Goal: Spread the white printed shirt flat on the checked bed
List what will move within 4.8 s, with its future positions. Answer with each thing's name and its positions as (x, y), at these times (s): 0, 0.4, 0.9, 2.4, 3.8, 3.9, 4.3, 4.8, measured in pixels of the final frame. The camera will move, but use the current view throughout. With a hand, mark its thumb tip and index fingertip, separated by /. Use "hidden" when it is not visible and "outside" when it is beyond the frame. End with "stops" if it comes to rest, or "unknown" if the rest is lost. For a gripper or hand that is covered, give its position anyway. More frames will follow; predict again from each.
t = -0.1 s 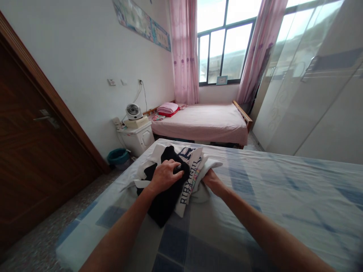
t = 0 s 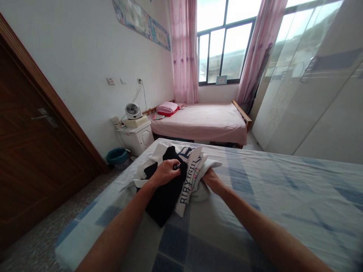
pale grey-white T-shirt with black script: (203, 181) (198, 151) (200, 164) (213, 181) (213, 181) (213, 181) (217, 179) (201, 145)
black garment with white trim: (164, 189) (162, 170) (158, 156) (144, 193) stops
white shirt with dark block lettering: (187, 181) (180, 157) (182, 180) (179, 166) (195, 184) stops
white shirt with colorful print: (196, 178) (186, 156) (183, 176) (197, 168) (160, 141) (161, 151) (158, 159) (158, 159)
left hand: (182, 170)/(182, 171) (168, 136)/(169, 136) (148, 125)/(148, 125) (162, 148)/(161, 148) (137, 113)/(138, 116) (154, 135)/(151, 139) (206, 170)/(203, 167) (183, 112)/(185, 112)
right hand: (196, 172)/(193, 164) (191, 146)/(189, 142) (207, 155)/(205, 153) (247, 187)/(243, 186) stops

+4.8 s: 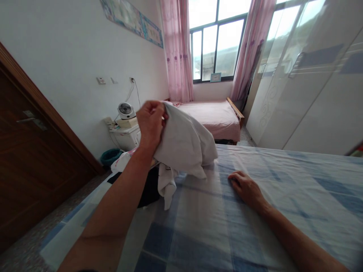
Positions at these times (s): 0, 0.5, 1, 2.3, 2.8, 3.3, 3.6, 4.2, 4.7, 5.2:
pale grey-white T-shirt with black script: (184, 142) (152, 159) (151, 158) (144, 161) (144, 161) (144, 161) (144, 161) (153, 164) (154, 162) (193, 145)
left hand: (163, 110)/(167, 110) (126, 105)/(126, 108) (165, 179)/(171, 167) (207, 160)/(203, 154) (203, 148)/(197, 144) (217, 157)/(210, 150) (211, 171)/(209, 162) (143, 148)/(135, 146) (127, 150)/(128, 150) (223, 151)/(223, 152)
right hand: (234, 181)/(229, 180) (234, 181)/(229, 180) (234, 181)/(229, 180) (246, 174)/(247, 166) unknown

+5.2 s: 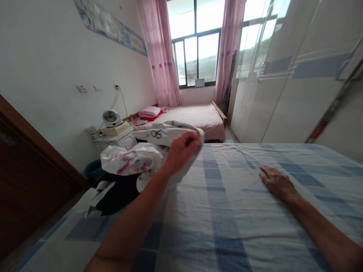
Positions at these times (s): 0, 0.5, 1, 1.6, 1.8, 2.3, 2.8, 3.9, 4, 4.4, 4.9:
pale grey-white T-shirt with black script: (173, 142) (231, 186) (227, 187) (227, 167) (223, 159) (218, 186) (223, 195) (224, 183) (225, 179) (202, 183) (203, 181)
left hand: (198, 145)/(199, 146) (201, 177)/(196, 174) (196, 181)/(196, 184) (175, 155)/(175, 155) (157, 147)/(158, 147) (213, 162)/(207, 152) (195, 182)/(201, 178) (188, 171)/(187, 174) (191, 161)/(191, 162) (166, 151)/(171, 150) (184, 148)/(182, 148)
right hand: (261, 173)/(259, 168) (265, 170)/(258, 170) (250, 173)/(252, 170) unknown

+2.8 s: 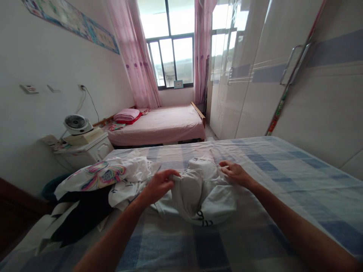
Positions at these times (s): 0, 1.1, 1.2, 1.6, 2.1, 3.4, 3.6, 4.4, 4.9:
pale grey-white T-shirt with black script: (201, 193) (200, 181) (201, 178) (182, 185) (181, 183) (212, 210) (209, 207) (205, 171) (204, 168)
left hand: (172, 185)/(179, 180) (164, 176)/(164, 178) (166, 165)/(166, 166) (142, 156)/(147, 155) (159, 152)/(158, 152) (155, 194)/(151, 196) (144, 191)/(144, 187) (158, 171)/(154, 165) (158, 169)/(160, 168)
right hand: (222, 167)/(218, 164) (249, 138)/(250, 136) (255, 134)/(255, 132) (231, 176)/(228, 172) (215, 168)/(213, 168) (256, 209)/(244, 199) (266, 216)/(253, 207) (250, 160)/(255, 162) (247, 162)/(247, 165)

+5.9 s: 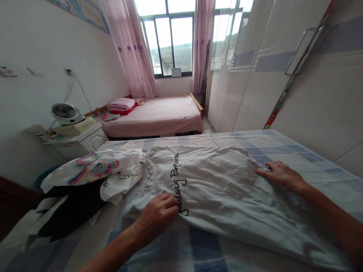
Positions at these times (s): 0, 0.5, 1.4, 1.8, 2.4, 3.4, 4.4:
pale grey-white T-shirt with black script: (216, 190) (211, 187) (208, 194) (206, 193) (202, 186) (209, 178) (218, 188)
left hand: (177, 212)/(179, 214) (160, 164)/(159, 164) unknown
right hand: (258, 168)/(263, 167) (258, 155)/(259, 158) (261, 172)/(255, 170) (249, 178)/(250, 182) (256, 161)/(254, 161) (262, 214)/(258, 215) (300, 190)/(290, 188)

